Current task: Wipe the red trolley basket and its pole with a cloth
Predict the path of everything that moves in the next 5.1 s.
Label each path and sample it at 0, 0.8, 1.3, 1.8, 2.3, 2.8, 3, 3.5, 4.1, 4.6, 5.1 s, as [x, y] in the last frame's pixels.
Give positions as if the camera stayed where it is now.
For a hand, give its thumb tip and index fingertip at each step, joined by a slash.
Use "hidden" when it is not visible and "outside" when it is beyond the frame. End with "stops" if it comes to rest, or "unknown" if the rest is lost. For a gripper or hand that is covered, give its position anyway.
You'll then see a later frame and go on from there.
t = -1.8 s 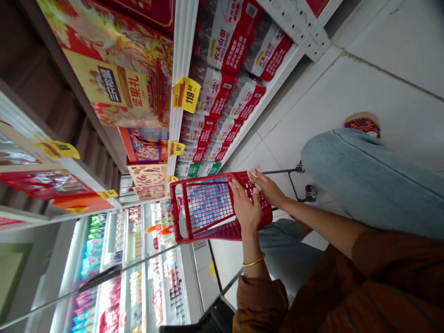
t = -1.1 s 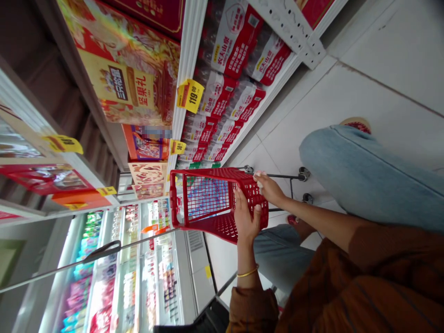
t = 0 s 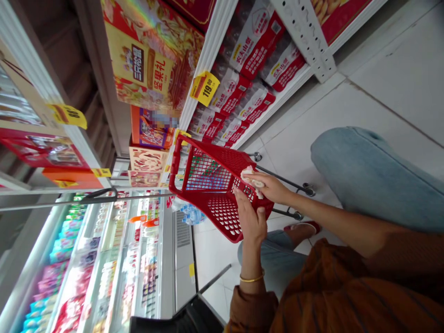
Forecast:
small red shopping trolley: [222, 187] [219, 177] [223, 173] [226, 168] stops
white cloth: [250, 178] [239, 172] [247, 192] [261, 197] [269, 196] [249, 193] [252, 196] [263, 195] [246, 190] [255, 196] [251, 191]
left hand: [261, 205]/[239, 188] [269, 208]/[245, 188] [268, 219]/[243, 195] [262, 210]/[249, 195] [257, 210]/[250, 196] [251, 201]/[240, 187] [250, 203]/[239, 189] [247, 209]/[240, 193] [250, 213]/[242, 198] stops
right hand: [256, 184]/[242, 176] [241, 181]/[231, 171] [250, 211]/[241, 195] [265, 211]/[256, 201] [272, 204]/[262, 195] [251, 206]/[241, 196] [257, 207]/[246, 199] [267, 204]/[258, 196] [248, 204]/[240, 192] [257, 206]/[248, 197] [250, 208]/[250, 185]

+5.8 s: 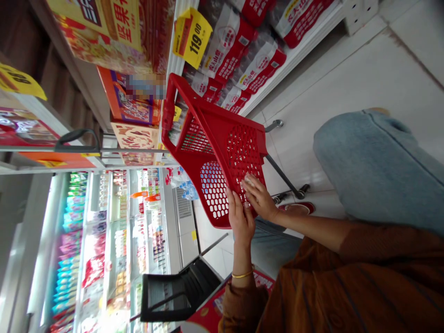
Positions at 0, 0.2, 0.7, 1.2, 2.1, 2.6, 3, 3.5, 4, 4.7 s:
white cloth: [246, 181] [245, 182] [248, 177] [238, 179] [252, 179] [239, 179] [252, 181] [229, 176] [249, 180] [236, 178]
right hand: [248, 193]/[241, 181] [245, 200]/[239, 186] [249, 182]/[244, 169] [239, 194]/[232, 182] [254, 186]/[247, 177] [242, 191]/[233, 183] [257, 188]/[247, 180] [235, 187]/[225, 176] [255, 187]/[245, 181] [240, 190]/[230, 183]

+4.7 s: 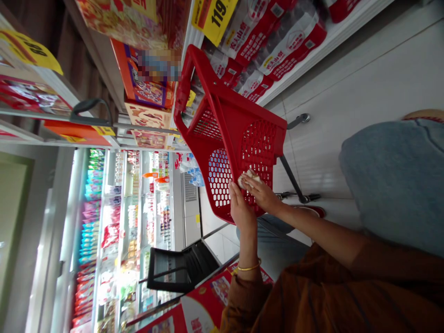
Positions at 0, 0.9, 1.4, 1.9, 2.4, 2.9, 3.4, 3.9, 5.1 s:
white cloth: [247, 178] [258, 166] [250, 157] [260, 166] [271, 159] [251, 148] [264, 161] [249, 138] [270, 120]
left hand: [240, 202]/[232, 182] [241, 188]/[239, 171] [247, 184]/[251, 176] [246, 184]/[252, 177] [246, 184]/[250, 175] [244, 170]/[249, 164] [245, 170]/[248, 164] [249, 171]/[247, 165] [269, 150]/[267, 132]
right hand: [249, 190]/[241, 182] [259, 176]/[254, 162] [250, 169]/[248, 154] [262, 176]/[256, 165] [273, 167]/[269, 155] [250, 161]/[245, 146] [268, 170]/[261, 159] [250, 149]/[245, 134] [268, 125]/[267, 114]

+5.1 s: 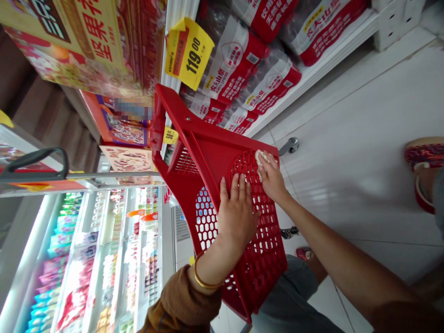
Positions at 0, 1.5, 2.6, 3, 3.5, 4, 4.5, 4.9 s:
white cloth: [262, 159] [256, 180] [254, 179] [241, 160] [250, 181] [241, 145] [233, 141] [232, 154]
left hand: [268, 205]/[262, 180] [250, 201]/[247, 180] [245, 200]/[245, 185] [240, 198]/[239, 183] [238, 195]/[236, 179] [240, 180]/[231, 166] [221, 170]/[219, 150] [222, 170]/[222, 153]
right hand: [261, 166]/[258, 153] [256, 193]/[245, 180] [253, 195]/[241, 187] [243, 174]/[229, 159] [252, 199]/[238, 197] [245, 149]/[237, 133] [232, 157]/[218, 139] [236, 171]/[216, 162]

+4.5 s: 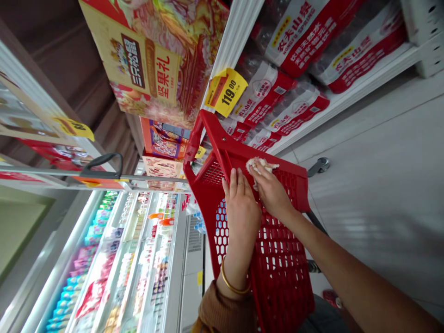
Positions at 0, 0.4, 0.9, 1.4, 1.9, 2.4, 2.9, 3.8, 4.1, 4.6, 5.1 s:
small red shopping trolley: [248, 213] [249, 214] [249, 214] [248, 217] [238, 226] [230, 233] [229, 236] [242, 232] [243, 236] [231, 238] [225, 248]
white cloth: [259, 166] [257, 178] [247, 159] [252, 176] [259, 204] [267, 249] [273, 271] [293, 332] [290, 313] outside outside
left hand: [247, 193]/[246, 174] [247, 192]/[247, 176] [244, 203]/[243, 172] [245, 202]/[241, 172] [260, 245]/[248, 216] [267, 281]/[256, 242] [258, 287]/[255, 252] [262, 308]/[256, 272] outside/[261, 301] outside/[265, 312] outside
right hand: [257, 181]/[245, 164] [261, 195]/[242, 185] [240, 177]/[231, 161] [248, 193]/[232, 181] [256, 221]/[240, 207] [261, 264]/[248, 240] [271, 289]/[252, 265] outside/[271, 328] [290, 327]/[273, 304] outside outside

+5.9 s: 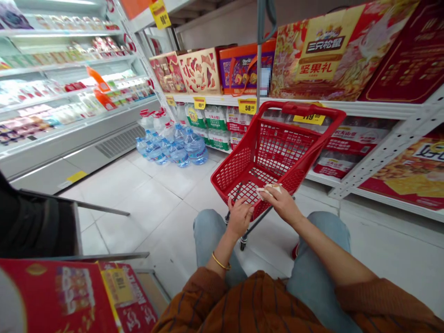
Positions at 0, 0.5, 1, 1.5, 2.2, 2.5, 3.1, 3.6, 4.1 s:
small red shopping trolley: [271, 162] [270, 165] [276, 163] [281, 163] [285, 158] [286, 157] [288, 156] [292, 156] [296, 159]
white cloth: [268, 191] [263, 193] [260, 190] [251, 186] [249, 183] [260, 179] [253, 185] [263, 182] [262, 183]
left hand: [251, 208]/[255, 208] [244, 208]/[250, 208] [239, 202]/[246, 202] [237, 195]/[242, 190] [239, 191]/[242, 188] [241, 190]/[244, 188] [240, 191]/[244, 190] [240, 192]/[243, 190] [235, 191]/[239, 191]
right hand: [266, 198]/[258, 192] [262, 200]/[252, 194] [256, 198]/[248, 189] [247, 193]/[239, 182] [249, 191]/[241, 185] [262, 186]/[253, 180] [247, 191]/[239, 185] [260, 188]/[252, 183] [256, 190]/[250, 184]

